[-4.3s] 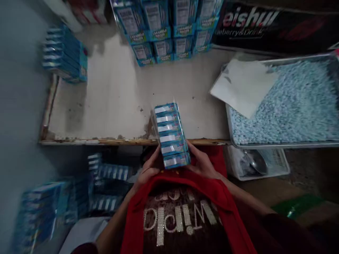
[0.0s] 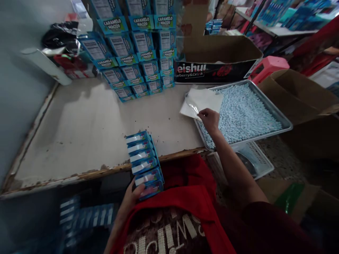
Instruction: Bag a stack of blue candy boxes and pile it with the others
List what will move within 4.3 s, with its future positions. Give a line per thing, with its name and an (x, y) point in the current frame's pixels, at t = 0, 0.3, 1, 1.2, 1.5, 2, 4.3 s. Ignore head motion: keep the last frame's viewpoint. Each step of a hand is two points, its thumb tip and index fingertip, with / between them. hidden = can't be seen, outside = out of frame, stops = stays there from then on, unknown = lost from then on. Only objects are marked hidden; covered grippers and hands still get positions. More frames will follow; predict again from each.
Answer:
stack of blue candy boxes: hidden (149, 168) (147, 161) (147, 161) (147, 161) (147, 161) (157, 160)
clear plastic bag: (192, 106) (187, 94) (144, 131) (145, 132) (147, 137) (142, 134) (138, 121)
right hand: (198, 115)/(199, 114) (188, 103)/(189, 106) (148, 131)/(149, 132) (151, 133)/(152, 132) (159, 136)/(160, 139) (156, 134)/(155, 136) (162, 144)/(161, 140)

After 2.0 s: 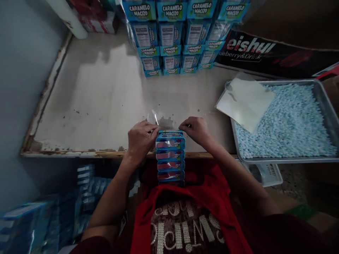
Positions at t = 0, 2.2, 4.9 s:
stack of blue candy boxes: (171, 157) (178, 156) (177, 158)
clear plastic bag: (167, 123) (166, 108) (176, 142)
right hand: (181, 126)/(179, 128) (190, 142)/(187, 135) (194, 167)/(192, 149)

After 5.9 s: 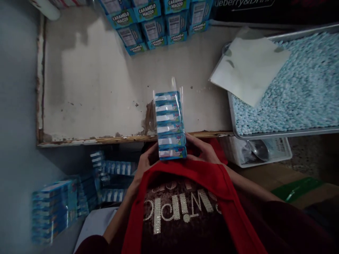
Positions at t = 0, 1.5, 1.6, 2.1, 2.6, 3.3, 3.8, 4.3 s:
stack of blue candy boxes: (170, 126) (166, 116) (164, 117) (165, 114) (162, 121) (164, 127) (166, 122) (166, 120)
clear plastic bag: (169, 120) (166, 116) (164, 119) (165, 116) (162, 123) (163, 129) (166, 124) (167, 122)
left hand: (164, 157)/(164, 143) (155, 143)/(157, 142) (145, 148)/(150, 148) (161, 145)/(158, 144) (151, 150)/(153, 150) (156, 155)/(155, 159) (162, 152)/(161, 149) (152, 165)/(139, 135)
right hand: (184, 157)/(182, 133) (189, 138)/(186, 140) (187, 145)/(186, 143) (185, 143)/(183, 141) (185, 146)/(183, 149) (190, 151)/(190, 152) (184, 145)/(185, 136) (185, 146)/(194, 129)

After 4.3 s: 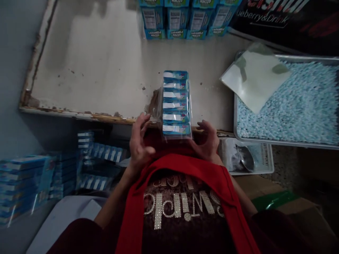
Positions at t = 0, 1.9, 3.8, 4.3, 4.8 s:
left hand: (154, 145)/(145, 114) (151, 129)/(147, 111) unknown
right hand: (186, 137)/(199, 120) (199, 115)/(201, 99) (173, 48)/(176, 40) (170, 75)/(169, 77) (165, 88)/(168, 86)

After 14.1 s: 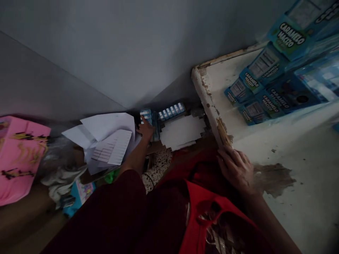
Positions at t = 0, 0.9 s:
stack of blue candy boxes: (148, 121) outside
left hand: (156, 127)/(142, 118) outside

